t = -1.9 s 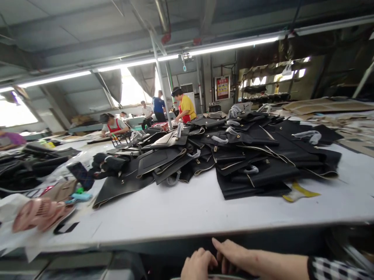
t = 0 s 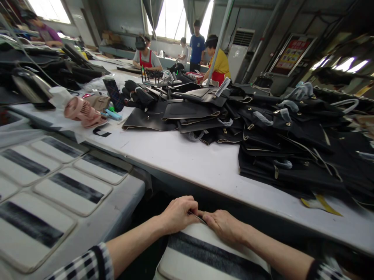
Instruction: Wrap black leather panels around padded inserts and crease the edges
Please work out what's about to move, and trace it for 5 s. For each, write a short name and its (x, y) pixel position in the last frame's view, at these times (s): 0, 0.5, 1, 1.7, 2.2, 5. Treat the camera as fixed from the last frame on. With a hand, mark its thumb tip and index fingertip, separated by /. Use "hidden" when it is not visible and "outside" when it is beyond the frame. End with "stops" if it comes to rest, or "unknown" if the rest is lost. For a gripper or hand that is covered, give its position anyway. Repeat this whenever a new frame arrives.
black leather bag with white black-striped base panel: (212, 255) (208, 252) (206, 252) (206, 253) (218, 258) (223, 251)
left hand: (197, 220)/(195, 220) (184, 216)/(186, 212) (184, 216)/(183, 210) (182, 221)/(181, 216) (192, 217)/(188, 212) outside
right hand: (205, 217)/(197, 218) (196, 213)/(186, 215) (187, 210)/(186, 223) (185, 213)/(183, 226) (207, 221)/(197, 212) outside/(245, 278)

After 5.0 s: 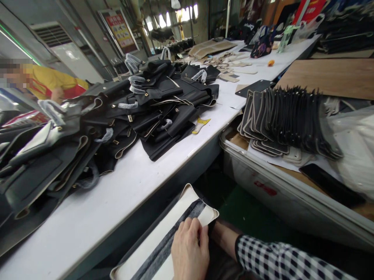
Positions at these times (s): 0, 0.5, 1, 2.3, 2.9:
black leather bag with white black-striped base panel: (168, 240) (167, 244) (166, 249) stops

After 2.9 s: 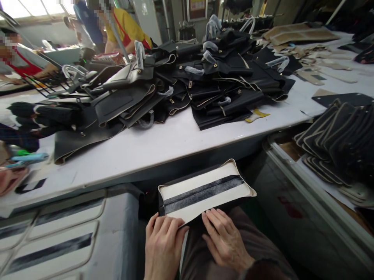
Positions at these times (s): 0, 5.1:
black leather bag with white black-striped base panel: (205, 193) (221, 184)
yellow crescent-shaped creasing tool: (256, 115) (262, 192)
left hand: (183, 226)/(184, 227) (283, 187)/(262, 194)
right hand: (209, 234)/(203, 216) (257, 188)/(257, 190)

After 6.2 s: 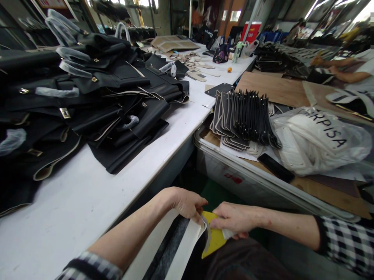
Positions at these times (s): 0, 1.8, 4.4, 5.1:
black leather bag with white black-striped base panel: (167, 250) (152, 278) (164, 255) (165, 250)
yellow crescent-shaped creasing tool: (215, 233) (189, 239) (178, 185) (174, 187)
left hand: (202, 230)/(209, 206) (177, 191)/(179, 184) (166, 204)/(169, 216) (166, 205)/(170, 200)
right hand: (212, 225)/(223, 233) (192, 225)/(191, 266) (174, 186)/(182, 197) (154, 191)/(169, 184)

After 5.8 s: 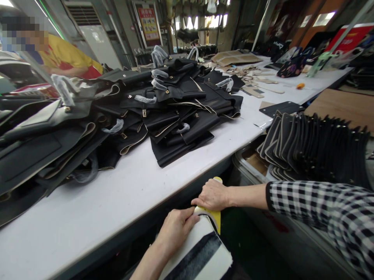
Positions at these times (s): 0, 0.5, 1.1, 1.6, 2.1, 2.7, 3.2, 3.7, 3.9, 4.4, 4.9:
black leather bag with white black-striped base panel: (188, 264) (181, 277) (179, 275) outside outside outside outside outside outside outside outside
yellow crescent-shaped creasing tool: (213, 210) (213, 228) (217, 233) (205, 213) (205, 218) (162, 241) outside outside outside outside outside
left hand: (197, 217)/(194, 227) (197, 213)/(197, 229) (200, 216)/(202, 217) (190, 223)/(186, 232) (175, 243)/(177, 238) outside (116, 272)/(123, 264) outside outside outside outside
right hand: (192, 202)/(205, 203) (196, 208)/(207, 213) (204, 212)/(216, 222) (194, 200)/(204, 204) (192, 203)/(204, 211) (142, 232)/(162, 230) outside/(107, 272) outside outside outside outside

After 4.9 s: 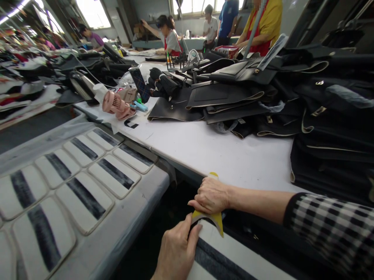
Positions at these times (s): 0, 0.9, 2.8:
black leather bag with white black-striped base panel: (228, 267) (232, 275) hidden
yellow crescent-shaped creasing tool: (211, 213) (222, 225) hidden
left hand: (198, 226)/(195, 215) (204, 212)/(212, 218) unknown
right hand: (190, 203)/(205, 203) (207, 205)/(220, 217) unknown

